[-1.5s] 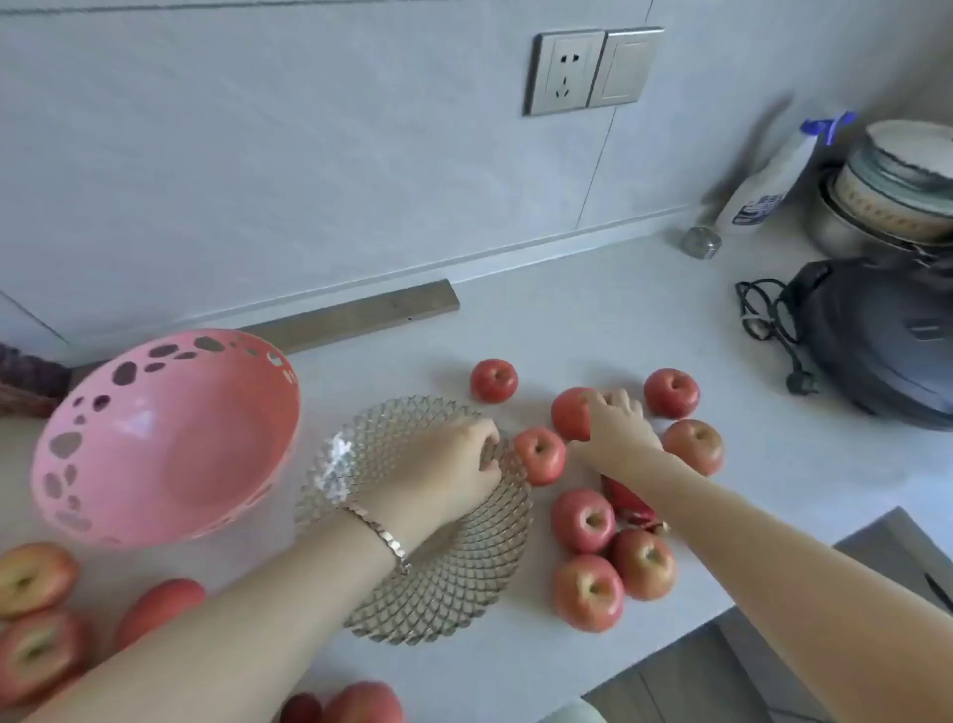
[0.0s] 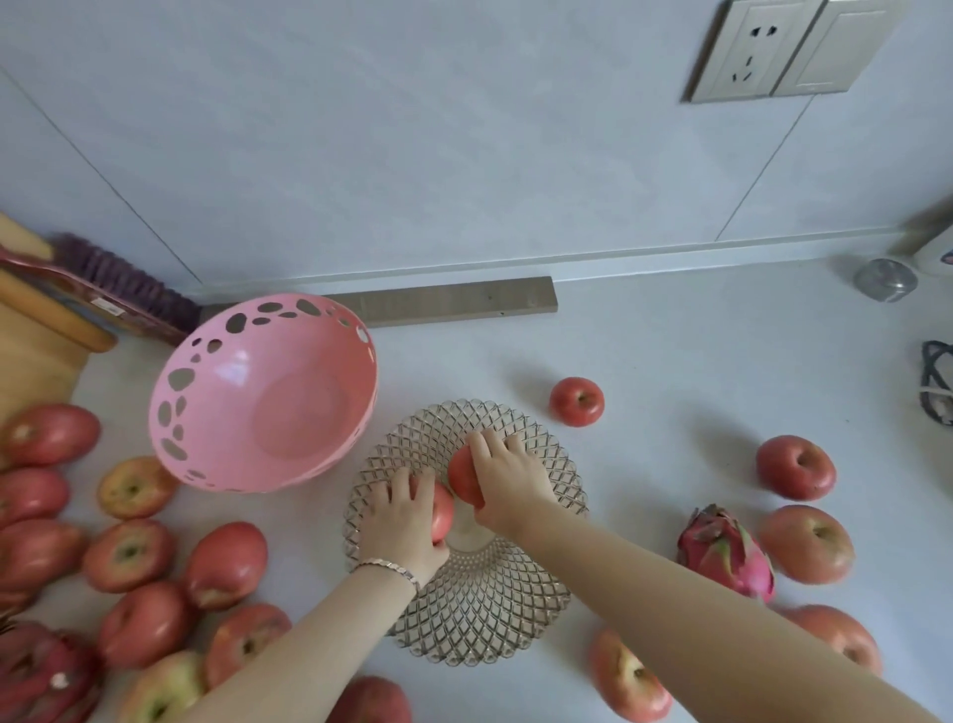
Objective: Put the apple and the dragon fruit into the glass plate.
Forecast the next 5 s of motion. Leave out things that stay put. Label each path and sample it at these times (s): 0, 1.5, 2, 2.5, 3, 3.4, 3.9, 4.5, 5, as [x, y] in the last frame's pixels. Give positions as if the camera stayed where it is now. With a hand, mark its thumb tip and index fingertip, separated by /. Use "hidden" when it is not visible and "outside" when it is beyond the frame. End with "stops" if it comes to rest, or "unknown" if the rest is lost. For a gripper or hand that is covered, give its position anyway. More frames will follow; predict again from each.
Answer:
small red apple: [576, 401] [554, 514] [550, 521] [548, 526] [530, 523] [529, 491] [488, 472] [492, 471] [493, 465]
small light red apple: [426, 510] hidden [432, 501] [433, 475] stops
streaked red apple: [476, 474] [492, 531] [488, 534] [488, 534] [471, 546] [474, 543] [475, 538] [464, 538] [464, 532]
left hand: [446, 535]/[430, 459] [476, 555]/[499, 473] [435, 530]/[458, 462] [440, 515]/[481, 461] [475, 591]/[480, 505] [478, 575]/[488, 487] [483, 574]/[477, 499] [455, 519]/[442, 470] [359, 544]/[346, 484]
right hand: [485, 502]/[471, 433] [533, 544]/[550, 479] [526, 540]/[541, 506] [519, 519]/[539, 504] [511, 497]/[518, 501] [507, 489]/[537, 462] [497, 497]/[464, 439] [497, 512]/[519, 435] [438, 528]/[473, 512]

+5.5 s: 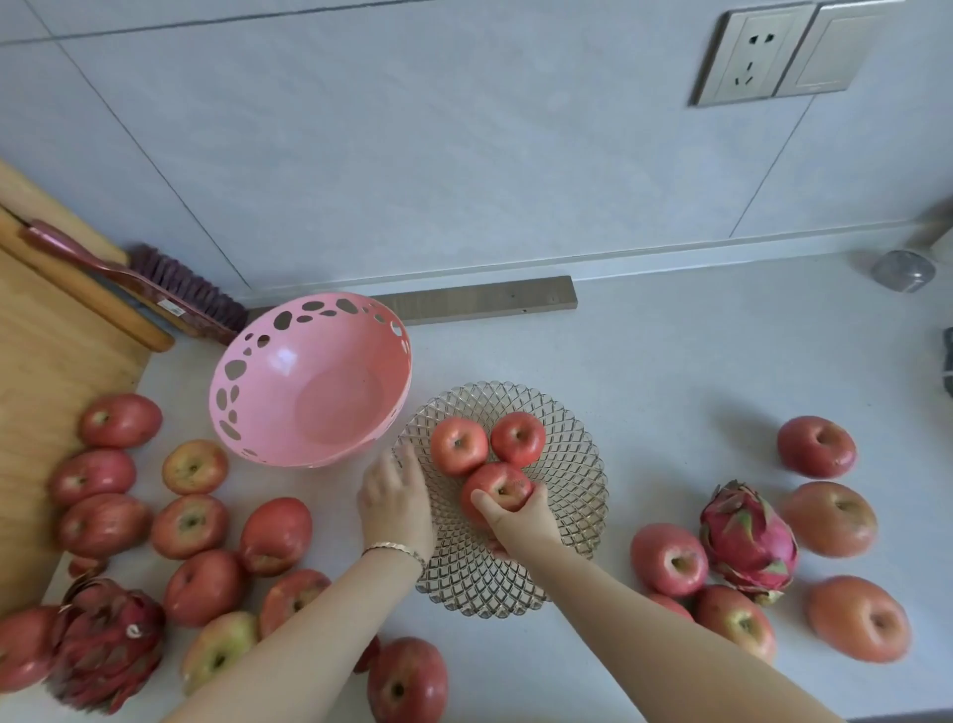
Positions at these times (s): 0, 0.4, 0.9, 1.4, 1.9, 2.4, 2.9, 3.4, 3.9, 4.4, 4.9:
pinkish red apple: [669, 559] [669, 559] [669, 559] [667, 520] [558, 493] [553, 480] stops
red apple with yellow patch: [669, 610] [669, 610] [669, 610] [669, 610] [669, 610] [669, 610] [669, 610] [669, 610] [647, 574] [454, 517] [426, 502]
left hand: [418, 519]/[405, 445] [447, 452]/[484, 409] [452, 484]/[494, 410] [525, 535]/[528, 463] [497, 578]/[490, 500] [505, 522]/[500, 459] [507, 521]/[496, 457] [515, 533]/[511, 466] [581, 607]/[582, 509] [492, 548]/[457, 487] [451, 521]/[408, 453]
right hand: [470, 490]/[512, 488] [469, 489]/[512, 479] [555, 513]/[580, 453] [627, 539]/[647, 472] [556, 507]/[533, 453] [513, 433]/[535, 403] [505, 425]/[524, 414] [599, 567]/[617, 538] [601, 577]/[624, 529] [535, 542]/[541, 515] [597, 568]/[589, 533]

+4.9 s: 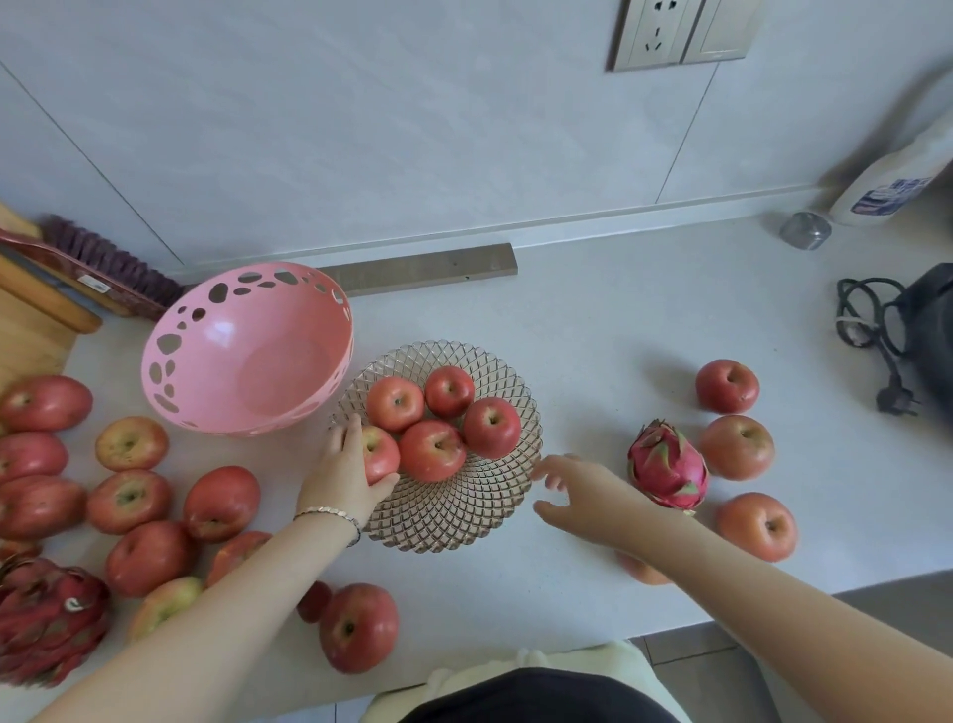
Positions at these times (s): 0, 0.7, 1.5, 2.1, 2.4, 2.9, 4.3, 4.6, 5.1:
red and yellow apple: [645, 564] [634, 551] [406, 503] [415, 498] [418, 494] [415, 500] [403, 500] [409, 495] [418, 491]
large red apple: [359, 628] [359, 628] [359, 628] [359, 628] [359, 628] [359, 628] [501, 475] [475, 482] [477, 479]
left hand: [397, 473]/[352, 413] [485, 508]/[493, 457] [389, 469]/[351, 421] [448, 523]/[418, 458] [446, 515]/[415, 478] [437, 530]/[407, 461] [430, 507]/[409, 461] [448, 507]/[420, 460] [450, 502]/[424, 455]
right hand: [530, 500]/[524, 472] [637, 577]/[592, 511] [379, 548]/[427, 476] [450, 566]/[451, 490] [494, 515]/[493, 505] [493, 512]/[493, 505] [495, 521]/[480, 435] [460, 520]/[473, 443] [460, 520]/[491, 425]

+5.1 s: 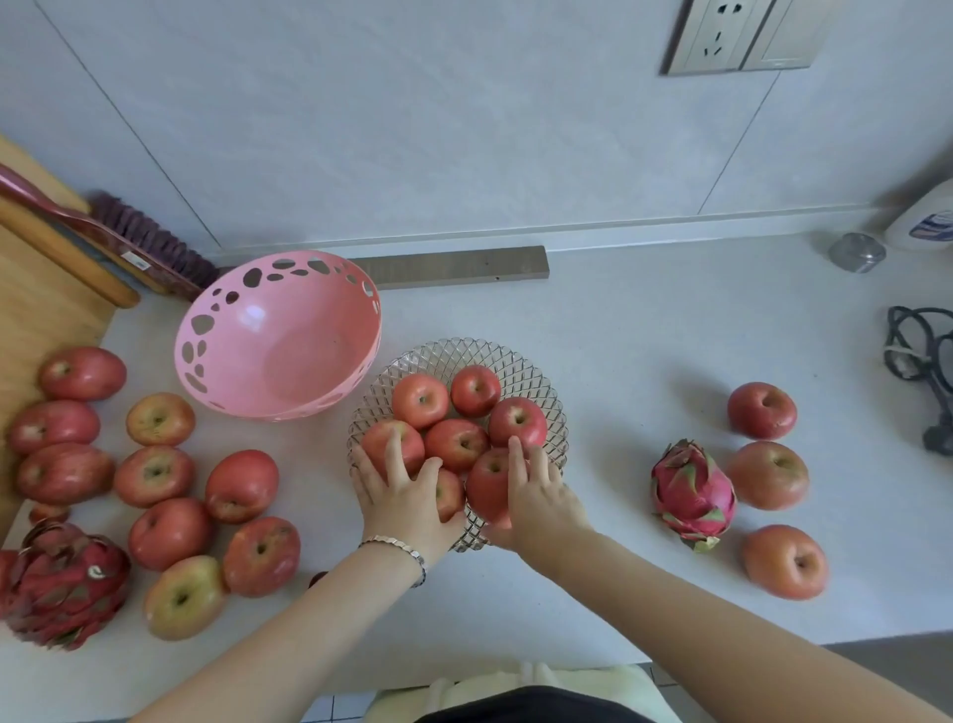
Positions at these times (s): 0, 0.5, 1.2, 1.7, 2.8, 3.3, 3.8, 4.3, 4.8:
patterned glass plate: [457, 444] [457, 444] [457, 444] [457, 444] [461, 448] [485, 465] stops
pink and green dragon fruit: [692, 493] [692, 493] [692, 493] [692, 493] [653, 441] [536, 428] [522, 430] stops
pinkish red apple: [517, 426] [536, 427] [524, 425] [517, 423] [494, 383] stops
red apple with yellow patch: [392, 449] [495, 522] stops
red and yellow apple: [438, 493] [555, 495] stops
large red apple: [496, 484] [569, 418] stops
pale red and yellow apple: [767, 474] [776, 472] [525, 404] [460, 380] [463, 397] [463, 397] [460, 419] stops
left hand: [467, 505]/[444, 456] [565, 444]/[565, 428] [552, 414]/[524, 374] [470, 374]/[445, 359] [389, 392]/[373, 415] [432, 470]/[420, 524] [470, 454]/[468, 373] [474, 458]/[460, 380] [476, 446]/[466, 376]
right hand: [476, 524]/[513, 431] [756, 467]/[786, 439] [485, 471]/[501, 365] [508, 439]/[508, 410] [612, 423]/[663, 381] [493, 408]/[541, 383] [489, 419]/[534, 384] [516, 393]/[535, 373] [724, 422]/[732, 390]

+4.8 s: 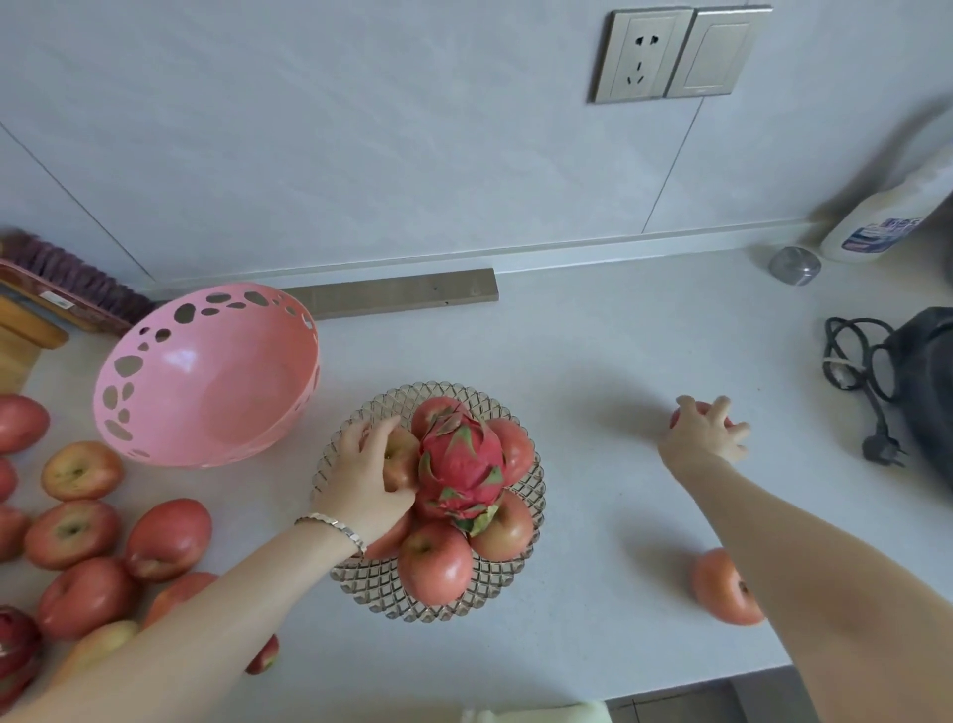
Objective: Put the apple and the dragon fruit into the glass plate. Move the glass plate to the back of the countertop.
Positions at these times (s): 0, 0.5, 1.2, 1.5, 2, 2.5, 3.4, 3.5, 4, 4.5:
patterned glass plate: [429, 501] [429, 501] [429, 501] [429, 501] [429, 501] [429, 501] [420, 411] [416, 386] [413, 338] [410, 339]
pink and green dragon fruit: [460, 468] [460, 468] [460, 468] [460, 467] [458, 462] [456, 462] [432, 295] stops
pale red and yellow apple: [393, 458] [385, 457] [385, 457] [385, 457] [385, 457] [391, 441] [378, 290] stops
deep red apple: [697, 422] [502, 372] [403, 539] [407, 530] [399, 519] [384, 335] stops
left hand: [413, 486]/[402, 412] [446, 471]/[425, 367] [425, 584]/[409, 485] [426, 611]/[408, 504] [400, 513]/[383, 452] [404, 464]/[398, 413] [346, 403]/[365, 429] [349, 392]/[364, 413] [365, 393]/[371, 407] [514, 471]/[521, 480]
right hand: [670, 443]/[678, 409] [484, 373]/[501, 332] [485, 468]/[477, 451] [464, 485]/[485, 431] [458, 476]/[492, 430] [472, 460]/[487, 432] [500, 381]/[493, 412] [493, 359]/[489, 390] [476, 366]/[489, 368] [664, 557]/[691, 520]

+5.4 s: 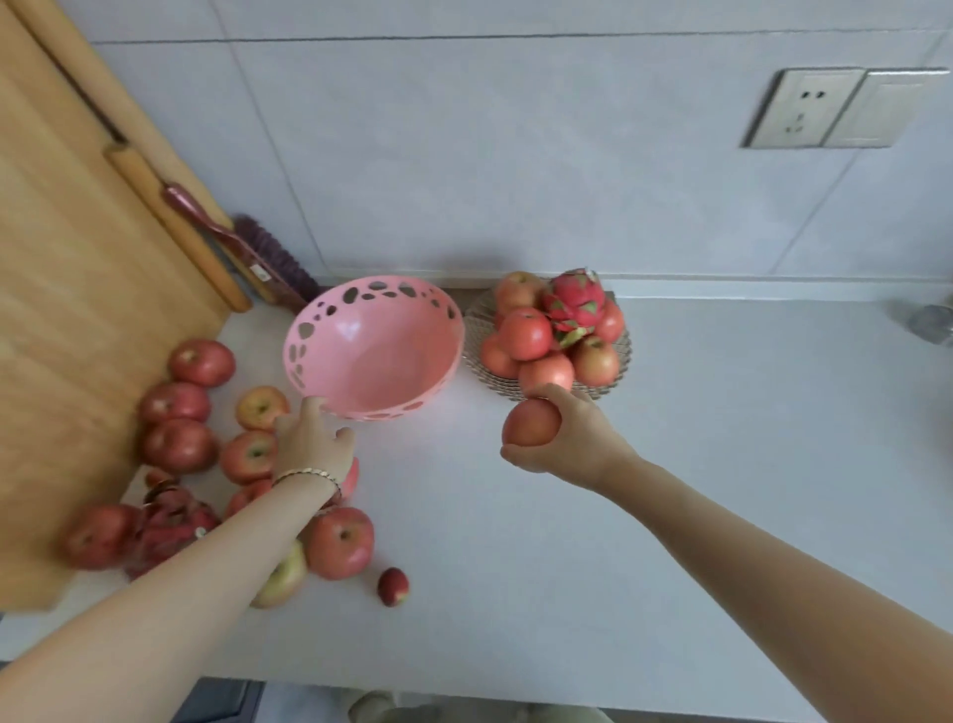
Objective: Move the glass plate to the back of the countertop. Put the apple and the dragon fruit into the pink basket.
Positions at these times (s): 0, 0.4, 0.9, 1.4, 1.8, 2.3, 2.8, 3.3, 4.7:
pink plastic basket: [374, 346] [364, 346] [359, 347] [464, 487] [465, 490] [464, 486] stops
orange-red apple: [532, 425] [406, 411] [453, 382] [501, 407] [470, 465] [463, 458] [445, 451] [455, 452] [455, 452]
bright red apple: [341, 479] [341, 479] [341, 479] [341, 479] [341, 479] [341, 479] [329, 469] [280, 420] [340, 475]
mottled red apple: [338, 541] [338, 541] [338, 541] [338, 541] [338, 541] [338, 541] [338, 541] [328, 548] [391, 488]
left hand: [339, 430]/[324, 404] [314, 388]/[320, 400] [271, 379]/[277, 328] [363, 471]/[391, 415] [365, 490]/[392, 426] [369, 487]/[394, 424] [343, 483]/[343, 438] [301, 404]/[281, 377] [361, 447]/[341, 443]
right hand: [503, 449]/[520, 389] [373, 426]/[410, 380] [405, 398]/[456, 345] [458, 429]/[494, 371] [445, 496]/[465, 437] [440, 478]/[444, 429] [401, 456]/[413, 422] [331, 565]/[316, 500] [360, 536]/[391, 402]

